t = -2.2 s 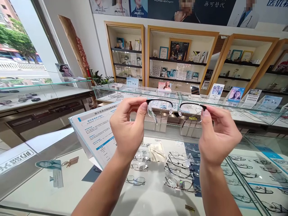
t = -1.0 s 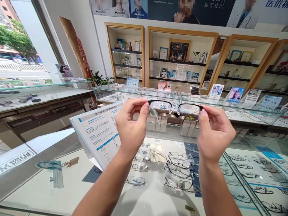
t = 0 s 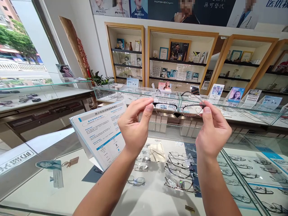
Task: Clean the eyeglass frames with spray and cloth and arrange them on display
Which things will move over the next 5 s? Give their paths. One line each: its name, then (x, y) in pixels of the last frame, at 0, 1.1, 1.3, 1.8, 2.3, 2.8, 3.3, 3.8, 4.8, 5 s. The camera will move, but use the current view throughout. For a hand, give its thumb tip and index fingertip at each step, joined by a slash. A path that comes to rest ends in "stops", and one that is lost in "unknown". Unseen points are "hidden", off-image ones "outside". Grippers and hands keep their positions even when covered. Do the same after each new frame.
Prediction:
black half-rim eyeglasses: (179, 108) (176, 107) (176, 107) (177, 107) (176, 108) (176, 108) (167, 110) (166, 116) (172, 112) (177, 122)
left hand: (153, 107)/(155, 101) (154, 103)/(152, 99) (154, 103)/(153, 100) (154, 103)/(150, 94) (153, 103)/(154, 94) (155, 104)/(159, 99) (154, 105)/(157, 103) (162, 111)/(164, 112) (175, 117)/(172, 121) (178, 124)/(176, 128)
right hand: (205, 108)/(205, 101) (200, 108)/(199, 104) (200, 109)/(198, 103) (200, 108)/(199, 104) (199, 108)/(199, 104) (197, 107)/(195, 104) (185, 109)/(183, 108) (172, 123)/(172, 124) (174, 122)/(178, 125) (186, 127)/(199, 136)

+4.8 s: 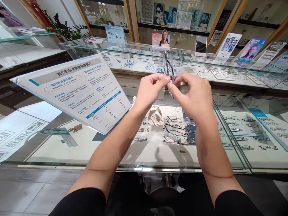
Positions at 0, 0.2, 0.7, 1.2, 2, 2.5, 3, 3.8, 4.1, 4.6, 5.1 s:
black half-rim eyeglasses: (169, 71) (176, 85) (180, 100) (186, 103) (188, 104) (187, 106) (187, 104) (188, 104) (189, 103) (189, 102) (190, 99)
left hand: (173, 78)/(169, 84) (176, 89)/(174, 93) (174, 104)/(173, 103) (184, 104)/(182, 105) (186, 105)/(184, 107) (182, 106)/(182, 107) (182, 105)/(183, 106) (184, 103)/(183, 104) (185, 103)/(184, 104) stops
right hand: (172, 85)/(176, 89) (186, 91)/(200, 102) (201, 101)/(208, 111) (192, 105)/(196, 110) (188, 106)/(191, 106) (188, 109)/(190, 109) (189, 108)/(191, 109) (189, 107)/(190, 108) (190, 106)/(191, 108) (192, 102)/(193, 107) (190, 104)/(194, 106)

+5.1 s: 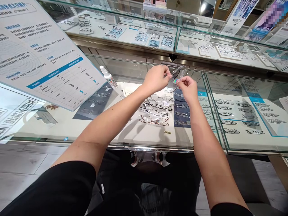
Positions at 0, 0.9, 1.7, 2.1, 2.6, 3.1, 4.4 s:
black half-rim eyeglasses: (176, 74) (178, 78) (177, 81) (166, 88) (163, 90) (159, 92) (159, 92)
cream sliding display drawer: (125, 119) (125, 119) (125, 119) (125, 119) (125, 119) (120, 114) (98, 132)
left hand: (169, 78)/(169, 79) (171, 80)/(171, 81) (168, 81)/(170, 82) (161, 87)/(163, 88) (167, 113)/(167, 109) (142, 148)/(141, 151) (134, 159)/(131, 138)
right hand: (175, 80)/(180, 83) (173, 83)/(177, 84) (171, 85)/(176, 84) (180, 84)/(183, 87) (184, 85)/(184, 88) (186, 87)/(183, 90) (167, 92)/(165, 95)

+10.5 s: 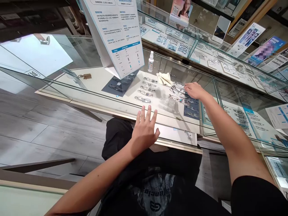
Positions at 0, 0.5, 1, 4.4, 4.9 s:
right hand: (185, 87)/(182, 90) (192, 103)/(180, 104) (169, 133)/(169, 127) (171, 108)/(170, 113) (181, 94)/(181, 95)

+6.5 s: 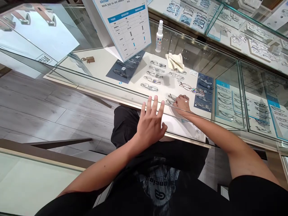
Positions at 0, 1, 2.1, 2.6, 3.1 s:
black half-rim eyeglasses: (174, 100) (174, 81) (173, 85) stops
right hand: (175, 103)/(175, 104) (174, 84)/(174, 84) (174, 86)/(172, 88) (173, 84)/(174, 85) (173, 85)/(173, 82)

